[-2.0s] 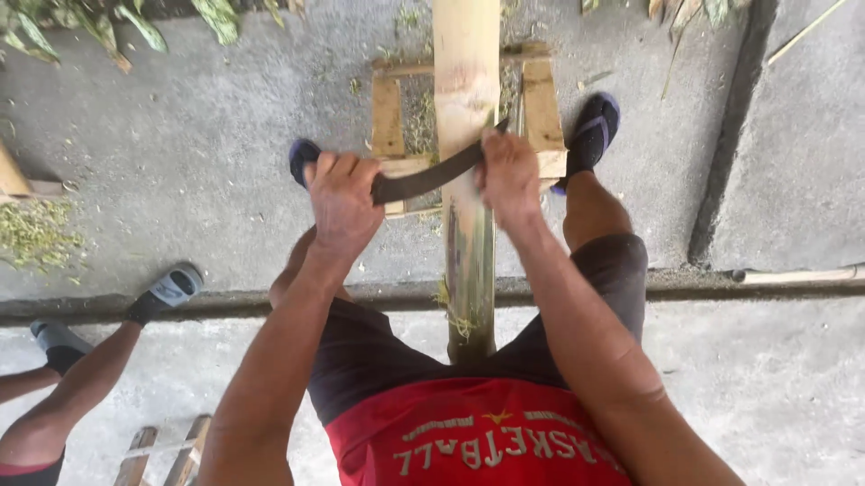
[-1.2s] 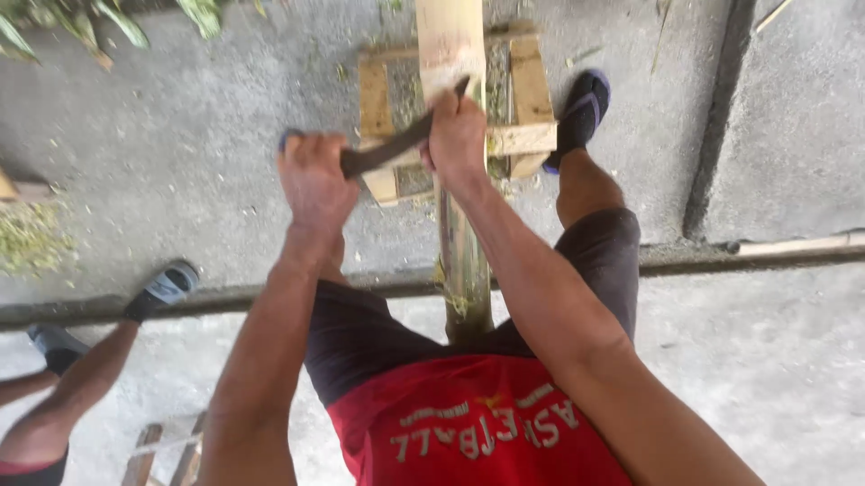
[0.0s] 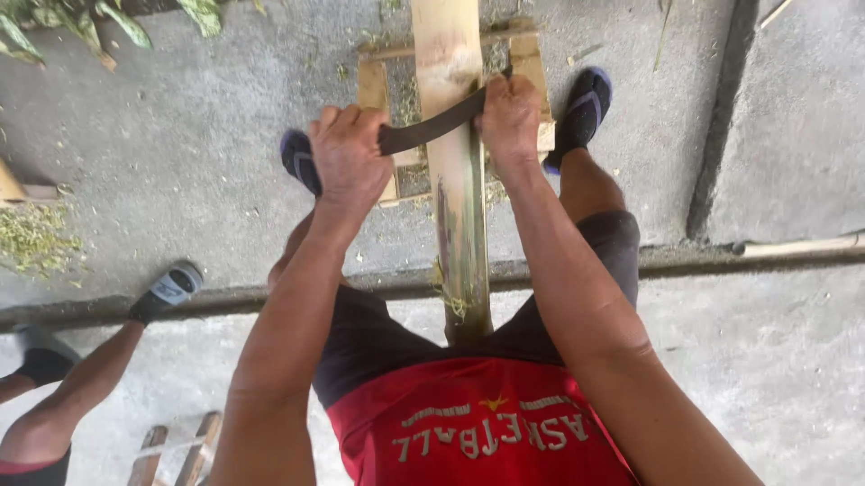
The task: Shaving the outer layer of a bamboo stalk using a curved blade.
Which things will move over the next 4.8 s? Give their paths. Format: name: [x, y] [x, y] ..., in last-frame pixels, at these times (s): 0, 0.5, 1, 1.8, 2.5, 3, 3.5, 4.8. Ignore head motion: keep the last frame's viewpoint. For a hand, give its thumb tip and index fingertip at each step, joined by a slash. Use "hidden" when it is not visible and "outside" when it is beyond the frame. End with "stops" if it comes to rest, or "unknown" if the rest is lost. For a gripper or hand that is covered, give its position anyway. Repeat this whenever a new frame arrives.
curved dark blade: [430, 130] [452, 114] [456, 122] [466, 113] [279, 170] [336, 232] [435, 102] hidden
bamboo stalk: [457, 169] [457, 169] [457, 169] [457, 169] [457, 169] [457, 169] [429, 153] [422, 142]
left hand: [387, 127]/[381, 135] [424, 102]/[409, 113] [408, 110]/[413, 113] [424, 103]/[429, 99] [312, 226]/[307, 223] [345, 242]/[341, 237] [387, 103]/[381, 90] [370, 25]/[366, 21]
right hand: [497, 83]/[483, 94] [526, 66]/[515, 80] [531, 92]/[517, 102] [544, 65]/[532, 77] [414, 143]/[402, 118] [414, 166]/[435, 119] [388, 181]/[460, 146] [388, 174]/[464, 138]

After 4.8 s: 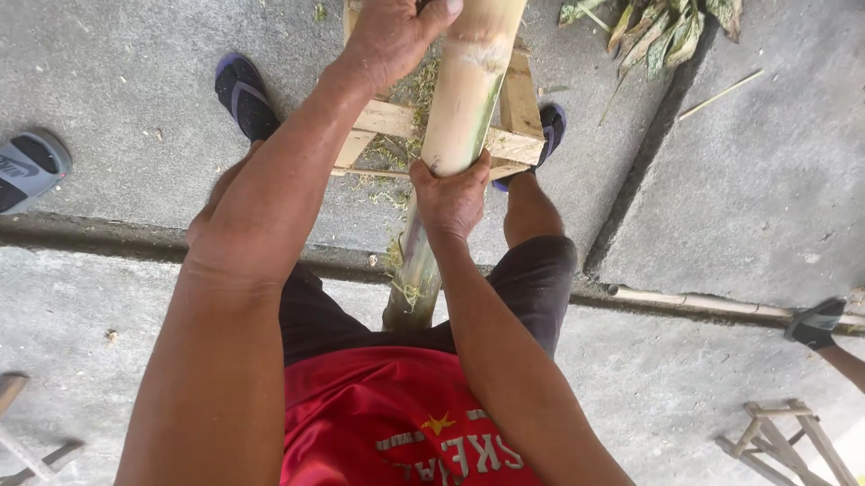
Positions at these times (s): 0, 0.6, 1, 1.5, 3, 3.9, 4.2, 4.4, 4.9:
curved dark blade: hidden hidden hidden [501, 68] [505, 77] [493, 118] [492, 121] [493, 109] [491, 97]
bamboo stalk: [453, 142] [457, 130] [457, 138] [458, 148] [472, 154] [473, 170] stops
left hand: [462, 13]/[452, 6] [455, 45]/[450, 39] [456, 25]/[452, 33] [455, 72]/[448, 78] [461, 107]/[449, 100] [449, 101]/[452, 99] [452, 96]/[451, 99] [452, 95]/[450, 97] [451, 97]/[455, 89]
right hand: [415, 164]/[494, 150] [419, 161]/[494, 144] [420, 159]/[496, 146] [419, 162]/[498, 149] [434, 169]/[506, 161] [560, 77]/[544, 93] [560, 81]/[541, 95] [561, 75]/[545, 88] [563, 70]/[551, 84]

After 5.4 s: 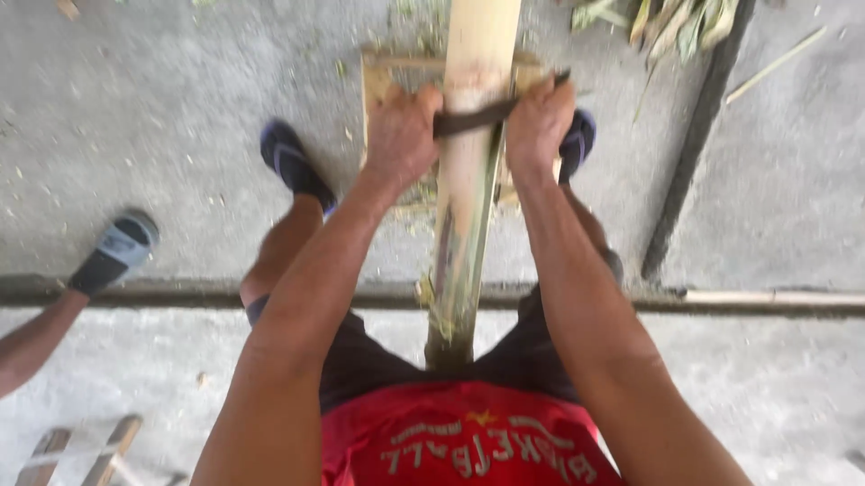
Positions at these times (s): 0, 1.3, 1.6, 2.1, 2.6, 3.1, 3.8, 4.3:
curved dark blade: [476, 119] [316, 106] [343, 177] [353, 264] [358, 277] [357, 294] [355, 300] [360, 301]
bamboo stalk: [465, 181] [465, 181] [453, 193] [468, 207] [471, 234] [469, 261] [479, 262] [475, 277]
left hand: [431, 124]/[435, 112] [370, 167]/[361, 161] [372, 241]/[365, 239] [381, 318]/[375, 315] [383, 328]/[377, 324] [381, 334]/[377, 331] [383, 336]/[379, 332] [387, 334]/[383, 327]
right hand: [546, 75]/[536, 90] [508, 77]/[539, 48] [450, 153]/[480, 93] [497, 136]/[520, 107] [436, 334]/[492, 270] [472, 329]/[479, 307] [429, 358]/[411, 346] [472, 343]/[508, 299]

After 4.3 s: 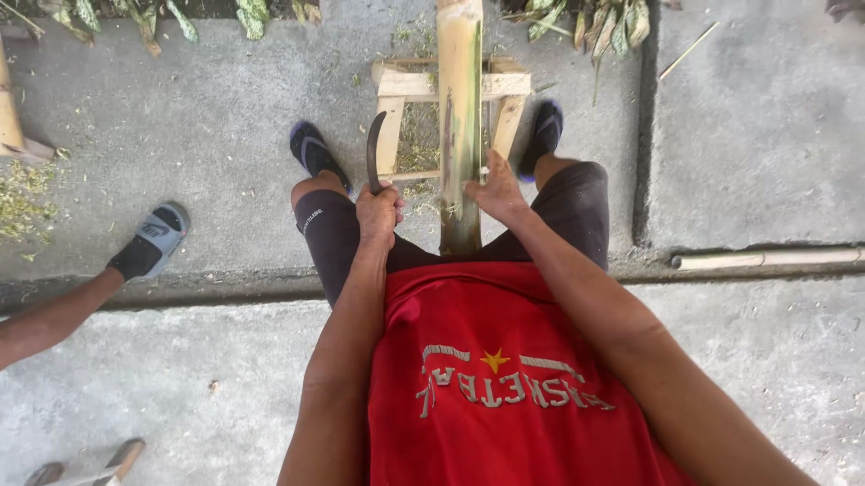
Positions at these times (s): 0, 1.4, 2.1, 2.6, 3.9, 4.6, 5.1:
curved dark blade: [372, 154] [398, 144] [394, 135] [374, 192] [450, 145] [457, 9] outside
bamboo stalk: [459, 115] [460, 95] [463, 112] [464, 106] [463, 85] stops
left hand: [395, 189]/[391, 186] [411, 178]/[410, 180] [395, 172]/[396, 176] [382, 237]/[379, 242] [431, 158]/[422, 164] [440, 14]/[428, 23] [451, 2]/[439, 12]
right hand: [464, 186]/[490, 149] [441, 179]/[475, 156] [452, 193]/[481, 182] [445, 205]/[427, 169] [480, 145]/[481, 128] [481, 11]/[483, 7] outside

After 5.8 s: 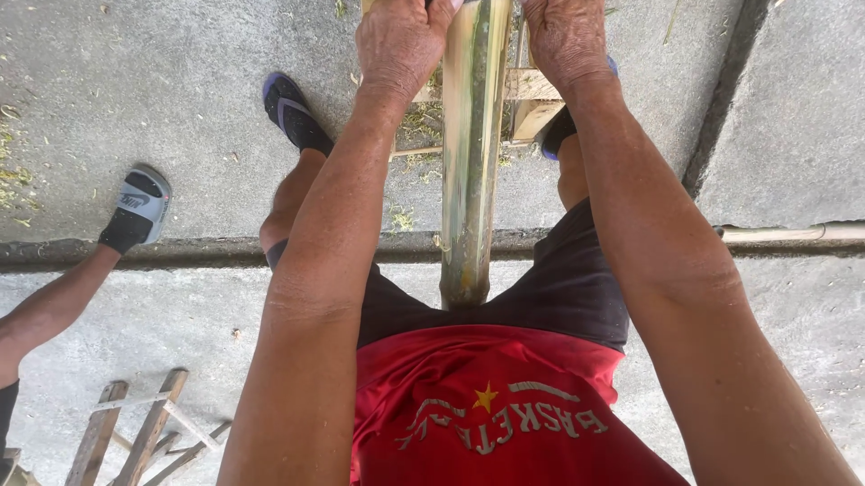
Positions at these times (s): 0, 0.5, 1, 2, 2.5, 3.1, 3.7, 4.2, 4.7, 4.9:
curved dark blade: outside outside [479, 1] [482, 5] [478, 6] [468, 45] [470, 92] [469, 90] [475, 173] [470, 203]
left hand: outside/[436, 9] outside/[433, 11] outside/[434, 22] [456, 2]/[437, 9] [456, 29]/[434, 36] [445, 58]/[430, 68] [445, 84]/[424, 76] [444, 101]/[429, 108] [455, 191]/[438, 192] [450, 216]/[435, 215]
right hand: outside outside outside/[536, 3] outside [518, 23]/[535, 19] [503, 48]/[521, 51] [508, 76]/[525, 77] [503, 89]/[519, 89] [506, 184]/[521, 182] [500, 206]/[516, 201]

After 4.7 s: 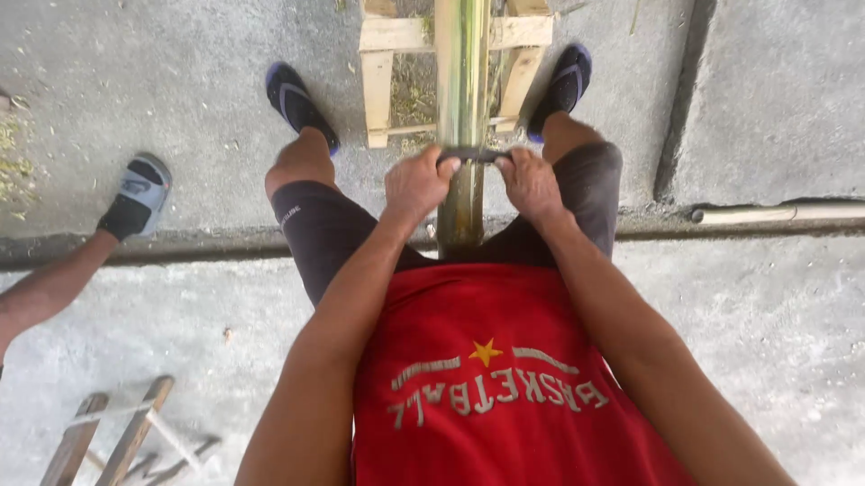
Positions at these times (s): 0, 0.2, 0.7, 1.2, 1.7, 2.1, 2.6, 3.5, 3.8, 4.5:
curved dark blade: [470, 154] [466, 183] [467, 55] outside outside [460, 26] [460, 71] [461, 40] outside [454, 77]
left hand: [453, 166]/[438, 171] [449, 190]/[435, 194] [448, 60]/[434, 77] outside outside/[429, 4] [442, 22]/[424, 36] [441, 73]/[426, 86] [442, 37]/[425, 46] [444, 6]/[428, 17] [437, 86]/[423, 97]
right hand: [498, 164]/[511, 165] [493, 186]/[506, 185] [496, 56]/[510, 59] outside outside [487, 20]/[496, 15] [489, 68]/[499, 65] [492, 39]/[505, 31] outside [490, 83]/[502, 81]

